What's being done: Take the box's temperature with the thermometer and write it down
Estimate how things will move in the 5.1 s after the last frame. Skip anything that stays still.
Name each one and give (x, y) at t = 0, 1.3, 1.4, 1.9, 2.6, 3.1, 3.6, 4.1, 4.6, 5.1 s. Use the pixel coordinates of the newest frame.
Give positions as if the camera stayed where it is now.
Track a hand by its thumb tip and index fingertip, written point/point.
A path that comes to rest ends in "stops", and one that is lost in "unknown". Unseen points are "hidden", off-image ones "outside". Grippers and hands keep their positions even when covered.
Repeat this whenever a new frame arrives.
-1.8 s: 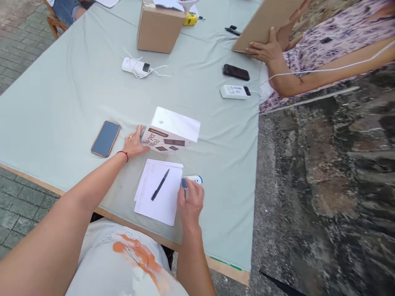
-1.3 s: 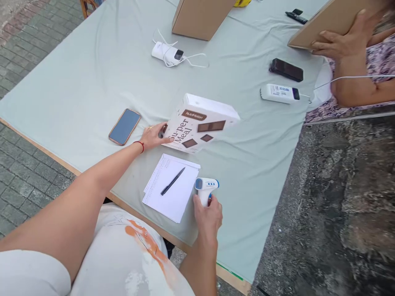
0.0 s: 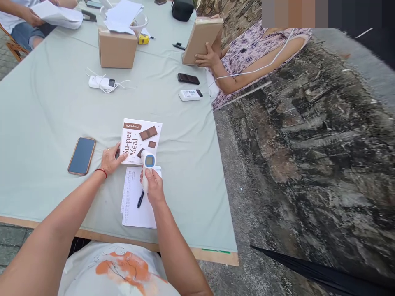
white and blue infrared thermometer: (147, 167) (148, 166) (148, 166) (167, 180) (174, 187) (175, 193) stops
black pen: (142, 196) (142, 196) (142, 196) (142, 196) (142, 196) (147, 191) (161, 201) (152, 193) stops
left hand: (127, 154)/(123, 147) (127, 153)/(124, 146) (127, 153)/(123, 146) (125, 152)/(122, 147) (127, 155)/(119, 141) (127, 167)/(122, 163) (129, 180)/(128, 164) stops
right hand: (146, 169)/(143, 174) (145, 168)/(143, 175) (146, 168)/(144, 176) (163, 184)/(158, 190) (170, 191)/(179, 186) (147, 182)/(147, 176) (151, 185)/(147, 180) (139, 185)/(138, 186) stops

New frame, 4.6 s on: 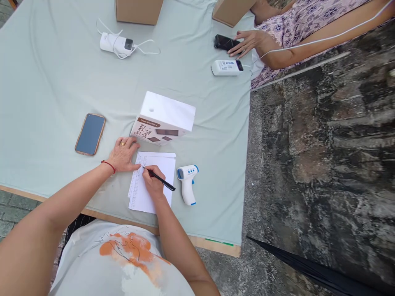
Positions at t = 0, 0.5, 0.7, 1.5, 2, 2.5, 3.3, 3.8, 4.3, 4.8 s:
white and blue infrared thermometer: (187, 182) (187, 182) (187, 182) (187, 182) (187, 182) (187, 182) (187, 182) (187, 182) (189, 175) (181, 165)
left hand: (139, 165)/(139, 148) (139, 165)/(138, 148) (139, 165)/(138, 148) (139, 165)/(138, 147) (139, 165)/(138, 147) (139, 165)/(138, 148) (139, 165)/(138, 147) (137, 162)/(136, 148) (132, 135)/(134, 113) (132, 128)/(130, 122)
right hand: (146, 170)/(145, 172) (146, 170)/(145, 173) (147, 170)/(145, 172) (148, 171)/(147, 172) (148, 170)/(147, 172) (148, 170)/(146, 172) (149, 171)/(147, 172) (163, 170)/(157, 161) (174, 178)/(174, 166) (173, 170)/(169, 169)

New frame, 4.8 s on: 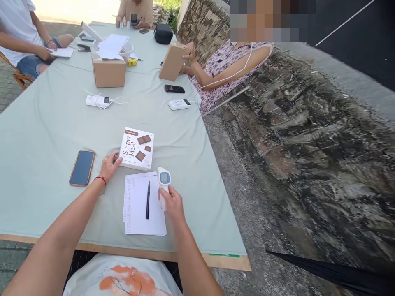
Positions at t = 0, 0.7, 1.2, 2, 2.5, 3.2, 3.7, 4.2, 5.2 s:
white and blue infrared thermometer: (164, 183) (145, 175) (144, 175) (163, 194) (171, 194) (173, 199) stops
left hand: (120, 158)/(119, 154) (124, 167)/(121, 156) (123, 167)/(120, 155) (120, 163)/(115, 150) (121, 163)/(119, 155) (131, 189)/(129, 173) stops
right hand: (159, 189)/(158, 189) (142, 180)/(142, 183) (140, 180)/(140, 182) (158, 201)/(155, 199) (167, 198)/(176, 192) (148, 197)/(151, 187) (141, 193)/(141, 192) (138, 194)/(138, 197) (138, 194)/(138, 196)

